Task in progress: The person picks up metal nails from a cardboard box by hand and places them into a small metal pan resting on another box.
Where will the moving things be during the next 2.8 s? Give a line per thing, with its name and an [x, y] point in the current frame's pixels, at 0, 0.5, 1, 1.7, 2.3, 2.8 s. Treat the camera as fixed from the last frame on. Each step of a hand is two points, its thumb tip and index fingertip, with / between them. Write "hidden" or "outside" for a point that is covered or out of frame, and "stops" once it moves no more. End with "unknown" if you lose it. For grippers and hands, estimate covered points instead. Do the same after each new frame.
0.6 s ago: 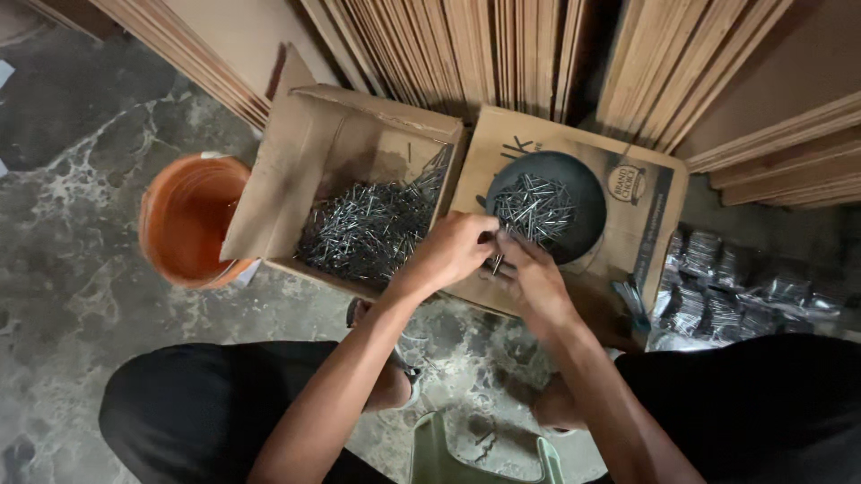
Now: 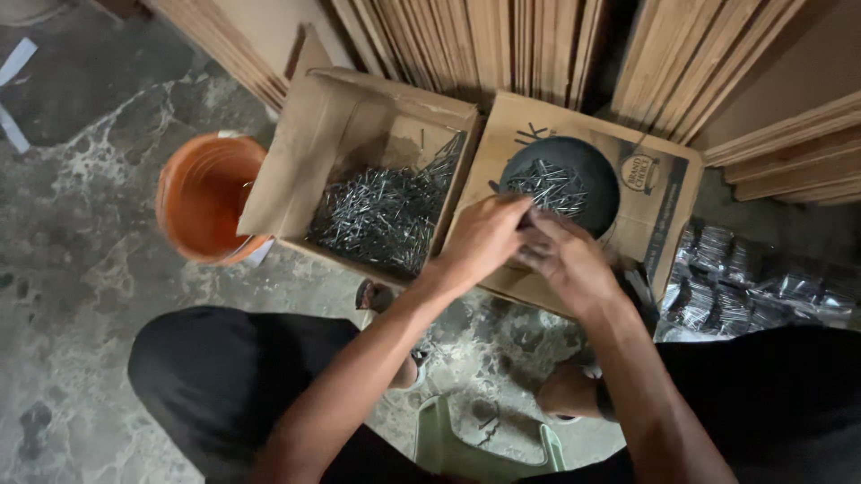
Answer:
small bunch of metal nails: [525, 222] [439, 170] [408, 253] hidden hidden hidden
left hand: [535, 230]/[536, 214] [467, 175]/[457, 173] [404, 263]/[402, 261] [402, 222]/[416, 206] [404, 222]/[417, 202] [404, 224]/[411, 237]
right hand: [534, 213]/[528, 211] [569, 214]/[555, 202] [497, 241]/[488, 237] [488, 251]/[478, 249] [473, 253]/[463, 257] [472, 248]/[460, 251]

